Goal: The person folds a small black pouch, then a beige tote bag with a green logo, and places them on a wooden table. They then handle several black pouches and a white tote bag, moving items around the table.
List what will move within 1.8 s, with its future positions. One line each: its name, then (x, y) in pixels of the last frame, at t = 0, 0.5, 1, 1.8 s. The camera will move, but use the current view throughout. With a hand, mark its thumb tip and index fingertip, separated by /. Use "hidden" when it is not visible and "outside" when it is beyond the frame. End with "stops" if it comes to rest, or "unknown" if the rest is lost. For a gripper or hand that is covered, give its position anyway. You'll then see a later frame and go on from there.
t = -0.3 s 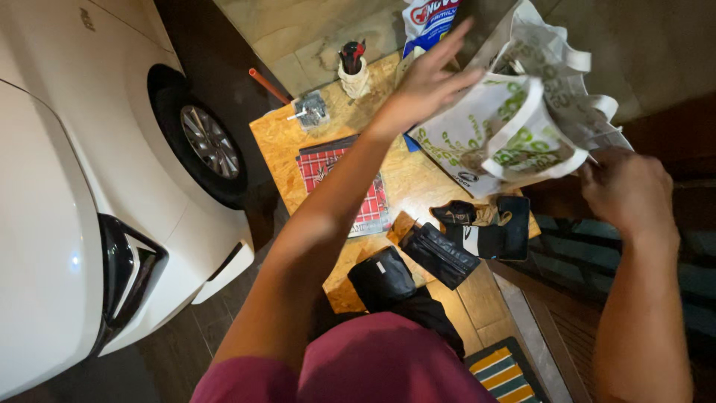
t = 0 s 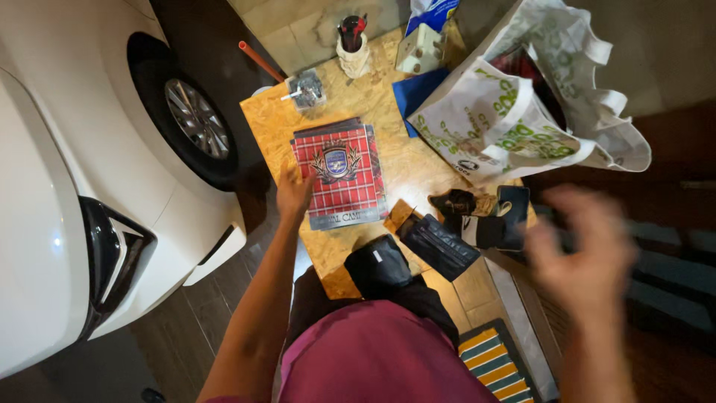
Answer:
black pouch with white label: (378, 266) (378, 266) (379, 284) (406, 239)
long glossy black pouch: (440, 246) (424, 240) (426, 219) (433, 187)
left hand: (319, 170)/(304, 163) (335, 197)/(320, 180) (354, 298)/(358, 285) (382, 247)/(394, 230)
right hand: (526, 227)/(552, 197) (428, 267)/(452, 225) (424, 235)/(444, 220) (436, 213)/(460, 190)

